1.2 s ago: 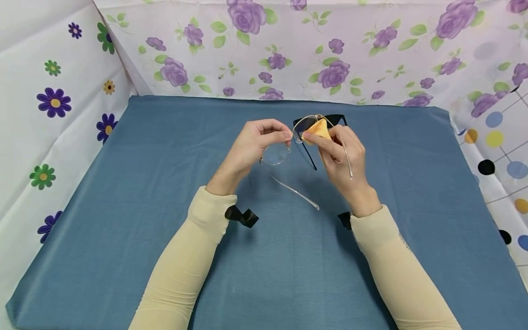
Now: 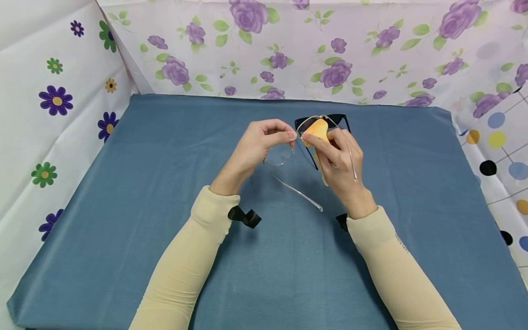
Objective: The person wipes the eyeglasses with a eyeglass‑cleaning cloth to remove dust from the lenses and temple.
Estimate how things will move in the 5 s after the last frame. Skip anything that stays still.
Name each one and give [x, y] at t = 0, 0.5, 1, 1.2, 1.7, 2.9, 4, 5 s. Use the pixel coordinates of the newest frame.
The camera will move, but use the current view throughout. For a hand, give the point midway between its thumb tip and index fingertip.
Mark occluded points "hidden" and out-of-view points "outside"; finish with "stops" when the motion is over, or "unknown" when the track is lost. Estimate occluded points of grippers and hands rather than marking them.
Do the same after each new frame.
thin metal-framed clear eyeglasses: [297, 138] [296, 137] [296, 136] [296, 135] [293, 130] [298, 131] [290, 122] [300, 127]
yellow cleaning cloth: [317, 134] [328, 138] [316, 147] [324, 143] [320, 152] [300, 166] [303, 161] [321, 171]
left hand: [291, 137] [290, 135] [291, 133] [290, 133] [288, 128] [291, 127] [284, 119] [294, 126]
right hand: [308, 137] [318, 131] [306, 138] [312, 134] [310, 136] [288, 151] [297, 140] [305, 141]

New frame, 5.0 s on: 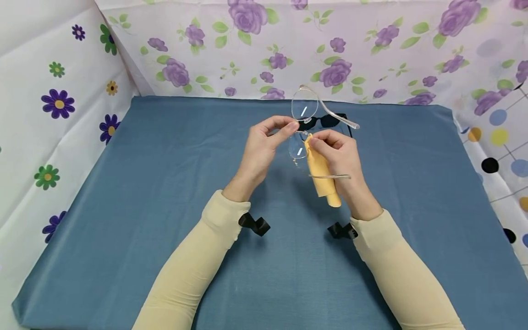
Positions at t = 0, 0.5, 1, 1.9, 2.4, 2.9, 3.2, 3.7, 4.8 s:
yellow cleaning cloth: [321, 171] [327, 168] [322, 169] [303, 142] [305, 149] [302, 143] [303, 142] [303, 144] [306, 149]
right hand: [304, 141] [309, 139] [306, 141] [299, 144] [299, 152] [299, 145] [300, 142] [297, 144] [300, 147]

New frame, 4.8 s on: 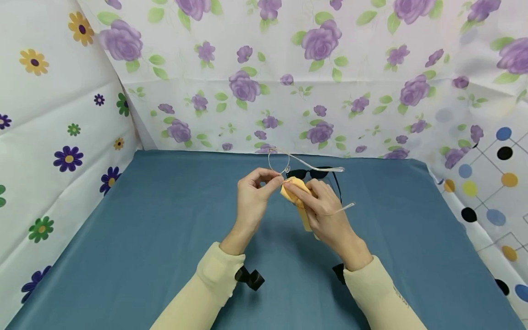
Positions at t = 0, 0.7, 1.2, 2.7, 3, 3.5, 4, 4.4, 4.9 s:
yellow cleaning cloth: [296, 194] [298, 191] [297, 192] [299, 191] [300, 187] [299, 188] [300, 184] [303, 187] [296, 195]

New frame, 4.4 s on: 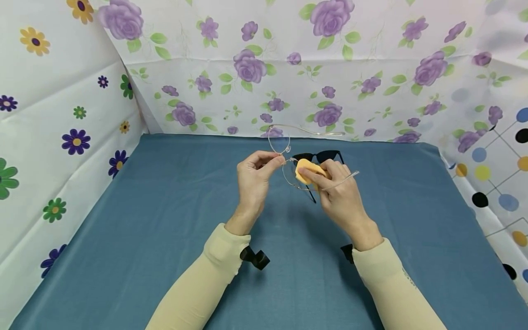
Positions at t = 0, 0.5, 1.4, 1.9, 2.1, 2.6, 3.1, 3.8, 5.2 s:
thin metal-framed clear eyeglasses: [285, 157] [286, 158] [288, 159] [282, 155] [280, 155] [286, 157] [284, 157] [298, 167] [289, 161]
yellow cleaning cloth: [309, 172] [302, 181] [307, 173] [307, 176] [306, 178] [305, 174] [307, 173] [320, 196] [310, 204]
left hand: [279, 157] [280, 158] [282, 159] [277, 156] [275, 155] [280, 157] [279, 157] [292, 166] [284, 160]
right hand: [304, 173] [296, 183] [302, 172] [302, 174] [300, 176] [302, 172] [302, 172] [302, 172] [295, 178]

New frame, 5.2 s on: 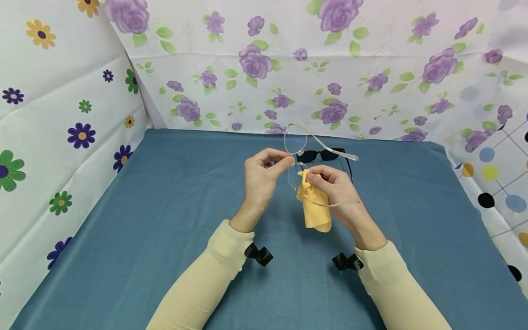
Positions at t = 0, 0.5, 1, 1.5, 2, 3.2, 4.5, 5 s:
thin metal-framed clear eyeglasses: [295, 159] [303, 165] [293, 156] [291, 154] [290, 153] [272, 150] [229, 160] [226, 164]
yellow cleaning cloth: [314, 202] [320, 198] [312, 204] [306, 205] [305, 208] [325, 195] [348, 186] [353, 184]
left hand: [289, 157] [296, 164] [286, 154] [284, 153] [283, 151] [268, 148] [227, 159] [226, 162]
right hand: [300, 176] [304, 175] [298, 176] [295, 177] [293, 180] [315, 169] [339, 160] [343, 158]

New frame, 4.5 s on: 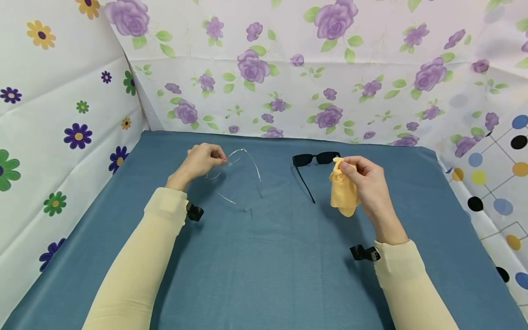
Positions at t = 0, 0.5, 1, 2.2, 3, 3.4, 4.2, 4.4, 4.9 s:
yellow cleaning cloth: [343, 188] [348, 187] [352, 188] [357, 186] [354, 186] [354, 187] [354, 184] [353, 183] [348, 180]
black sunglasses: [315, 157] [315, 157] [315, 157] [316, 157] [315, 157] [314, 159] [309, 151] stops
left hand: [224, 161] [223, 164] [227, 161] [291, 163] [289, 155] [287, 155] [280, 154] stops
right hand: [334, 163] [339, 161] [343, 163] [348, 160] [346, 161] [345, 161] [346, 157] [345, 157] [343, 153]

